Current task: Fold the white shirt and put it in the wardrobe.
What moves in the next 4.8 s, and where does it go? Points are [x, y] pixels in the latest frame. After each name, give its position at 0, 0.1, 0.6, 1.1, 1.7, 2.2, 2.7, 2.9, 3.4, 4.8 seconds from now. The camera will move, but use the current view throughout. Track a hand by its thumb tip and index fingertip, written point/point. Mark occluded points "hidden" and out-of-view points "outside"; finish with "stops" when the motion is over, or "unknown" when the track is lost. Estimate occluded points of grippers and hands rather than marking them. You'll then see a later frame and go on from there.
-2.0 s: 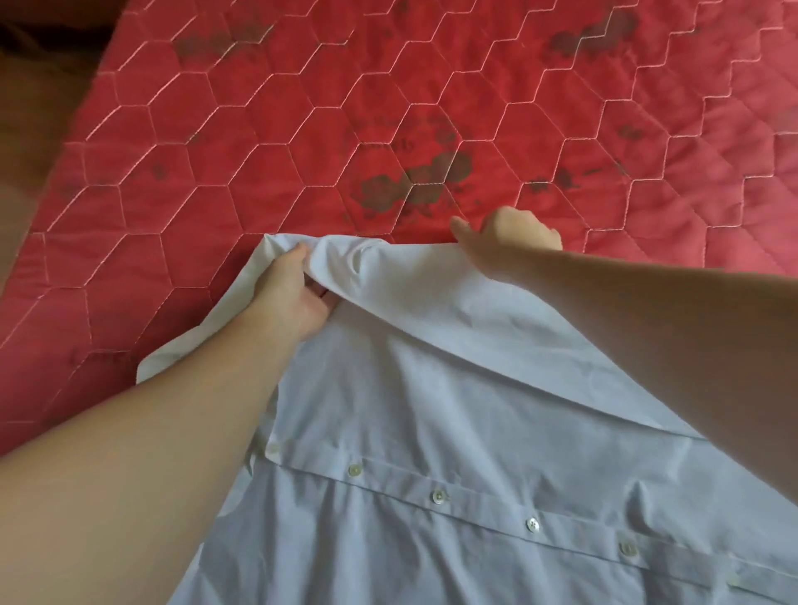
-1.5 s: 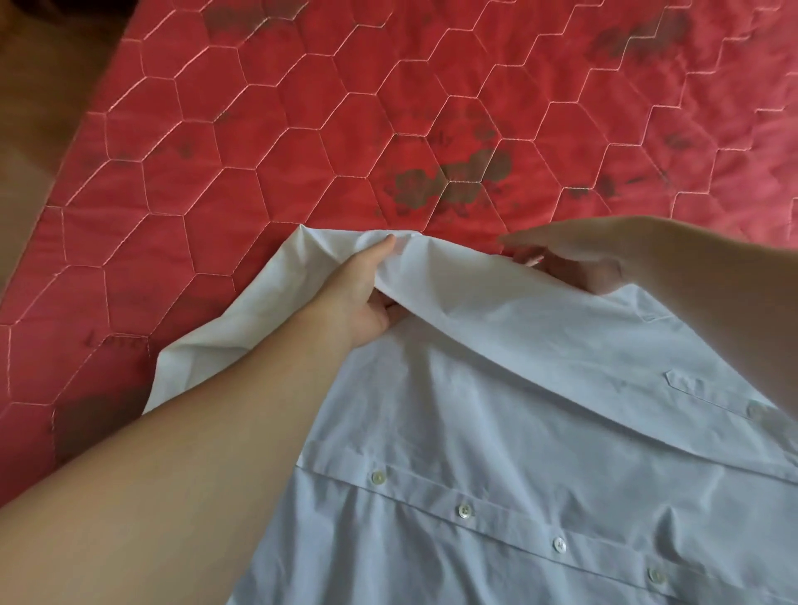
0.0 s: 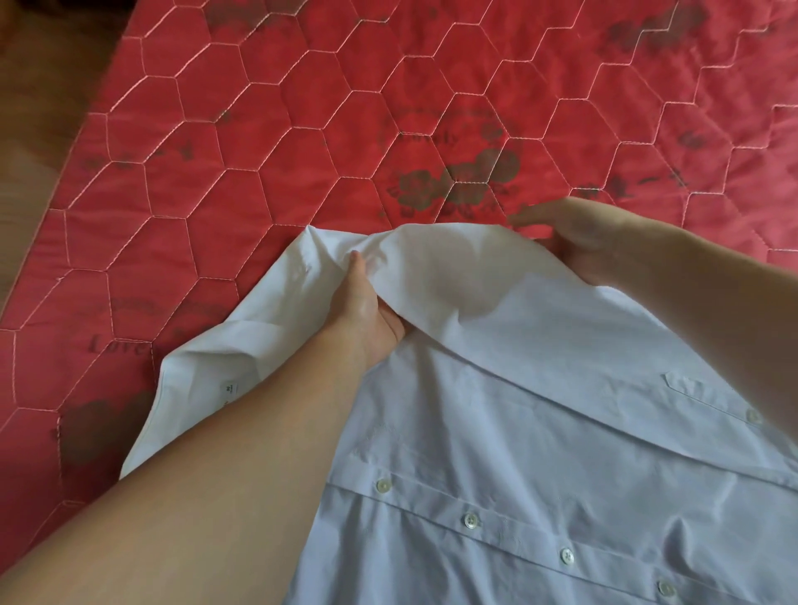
white button-up shirt: [517, 493] [517, 493] [516, 493] [512, 488] [503, 486] [503, 486] [503, 486] [511, 496] [537, 504] [515, 505]
left hand: [353, 251]/[405, 256] [354, 249]/[406, 252] [396, 240]/[415, 248] [368, 237]/[389, 235] [406, 265]/[386, 220] [509, 379]/[509, 310] outside/[531, 599] outside outside [176, 493]/[140, 411]
right hand: [500, 229]/[499, 226] [518, 217]/[545, 202] [501, 218]/[513, 209] [504, 214]/[498, 202] [505, 320]/[519, 265] [722, 450]/[719, 387] outside outside outside outside

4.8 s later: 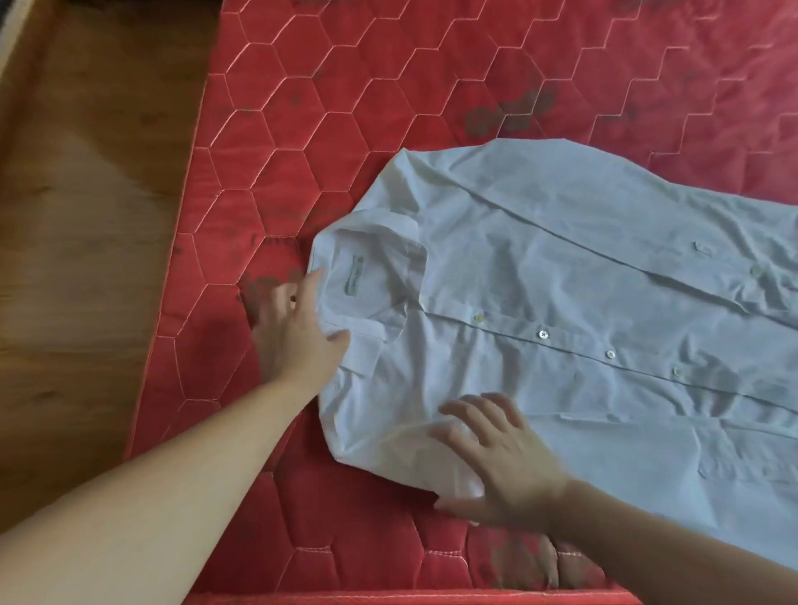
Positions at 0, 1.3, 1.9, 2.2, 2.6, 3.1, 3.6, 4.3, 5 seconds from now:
white button-up shirt: [574, 343] [593, 363] [635, 322] [646, 302] [610, 283] [572, 275] [572, 275] [572, 275] [597, 282]
left hand: [344, 331]/[319, 272] [440, 463]/[448, 483] [495, 264]/[484, 284] [506, 191]/[525, 204] [499, 152]/[511, 160] [620, 250]/[618, 215] [519, 202]/[510, 169] [394, 248]/[347, 218] [443, 256]/[452, 240]
right hand: [435, 501]/[434, 430] outside/[776, 551] outside outside outside [637, 248]/[639, 213] [690, 238]/[702, 208] [521, 343]/[519, 294] [473, 240]/[468, 248]

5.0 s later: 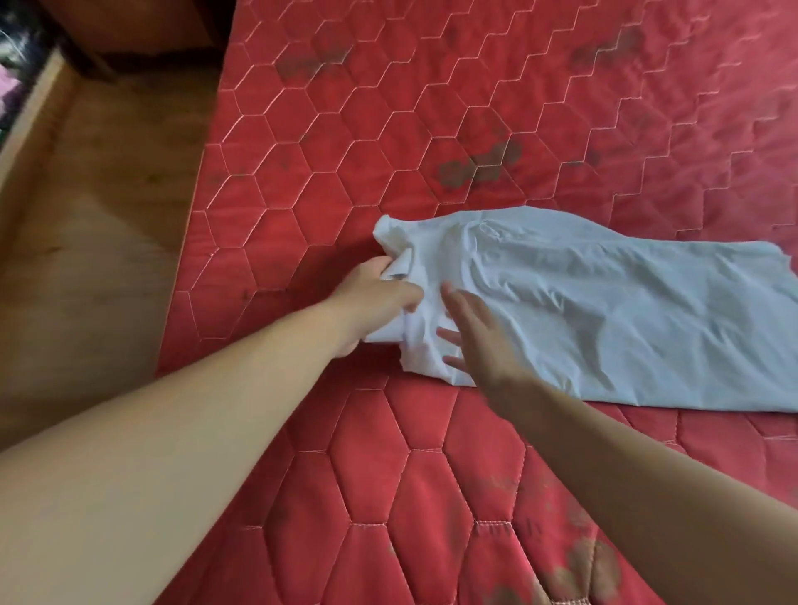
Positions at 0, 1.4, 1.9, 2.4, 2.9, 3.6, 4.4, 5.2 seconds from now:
white button-up shirt: [574, 312] [624, 321] [638, 323] [636, 323] [651, 327] [683, 327] [681, 324] [699, 334]
left hand: [415, 303]/[422, 287] [578, 318]/[537, 304] [572, 336]/[566, 329] [588, 339]/[572, 338] [597, 344]/[582, 349] [620, 375]/[593, 362] [613, 372]/[593, 379] [629, 375]/[619, 382]
right hand: [441, 287]/[441, 291] [793, 354]/[785, 361] [742, 371]/[739, 330] outside outside [668, 370]/[670, 336] [546, 252]/[560, 217] [638, 373]/[632, 333]

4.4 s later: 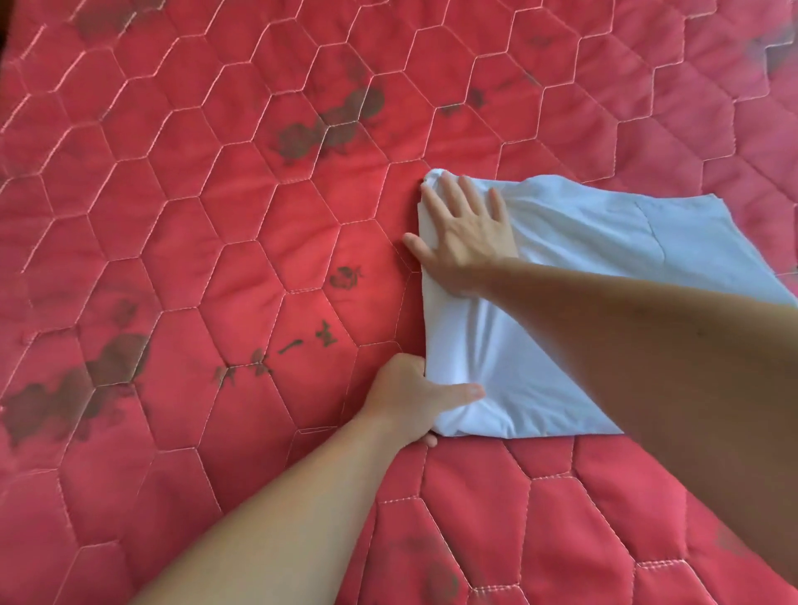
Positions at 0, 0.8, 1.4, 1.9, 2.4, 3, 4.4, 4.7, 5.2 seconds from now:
white button-up shirt: [586, 306] [609, 339] [696, 392] [715, 378] [753, 425] [764, 472] [776, 458] stops
left hand: [484, 388]/[461, 399] [487, 401]/[479, 408] [737, 406]/[715, 449] outside [666, 338]/[590, 283] [619, 433]/[607, 425] [777, 460]/[758, 393] [740, 438]/[696, 340] [779, 523]/[738, 403]
right hand: [408, 234]/[428, 184] [497, 397]/[505, 334] [703, 403]/[648, 402] [750, 456]/[710, 420] outside outside [784, 441]/[778, 378] [739, 418]/[750, 361] [755, 424]/[769, 365]

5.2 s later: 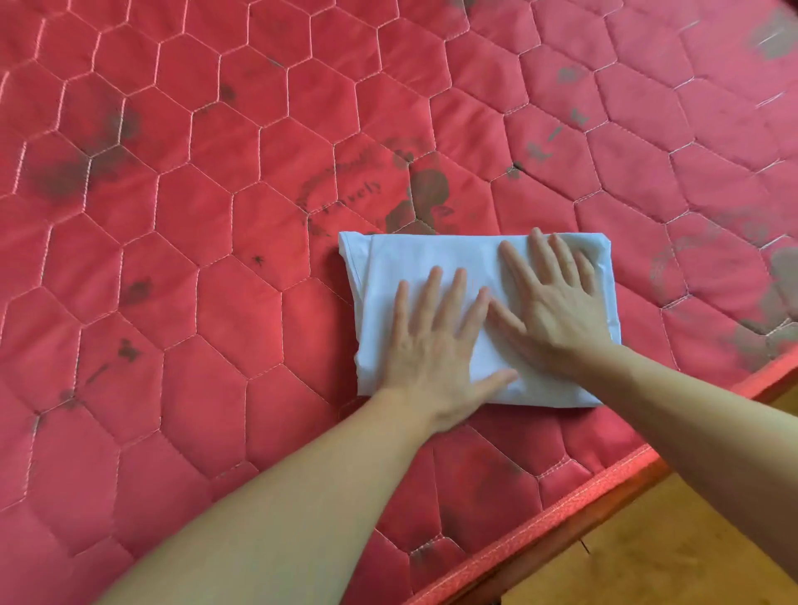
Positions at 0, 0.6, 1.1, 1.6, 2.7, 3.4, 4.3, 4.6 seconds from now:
white button-up shirt: [484, 318] [488, 337] [464, 360] [355, 162] [373, 334] [379, 329] [223, 418] hidden
left hand: [513, 364]/[480, 283] [464, 358]/[449, 350] [392, 314]/[424, 327] [306, 220]/[297, 234] [315, 304]/[305, 317] [326, 308]/[284, 300] [168, 321]/[231, 331] unknown
right hand: [489, 295]/[508, 245] [456, 282]/[500, 269] [477, 309]/[463, 323] [413, 251]/[397, 187] [344, 341]/[337, 298] [396, 293]/[429, 247] [263, 339]/[303, 374] unknown

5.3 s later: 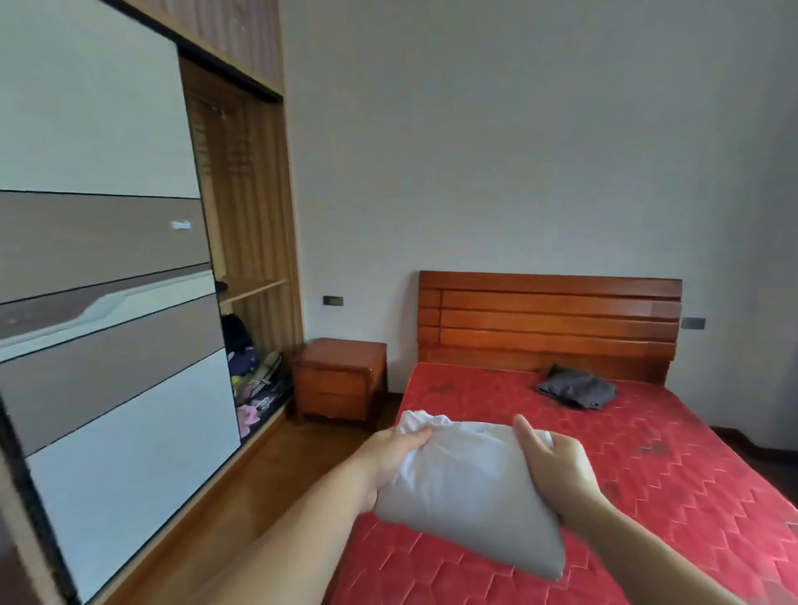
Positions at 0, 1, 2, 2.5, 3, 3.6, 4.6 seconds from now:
white button-up shirt: [471, 489] outside [148, 297] [232, 283] [255, 275] [248, 276] [212, 286]
left hand: [434, 429]/[437, 438] outside [114, 276]/[123, 283] [210, 269]/[214, 275] [234, 264]/[237, 271] [230, 269]/[231, 276] [215, 281]/[204, 281]
right hand: [516, 419]/[531, 461] outside [177, 270]/[173, 281] [251, 267]/[253, 271] [268, 263]/[269, 267] [257, 267]/[256, 270] [214, 281]/[207, 283]

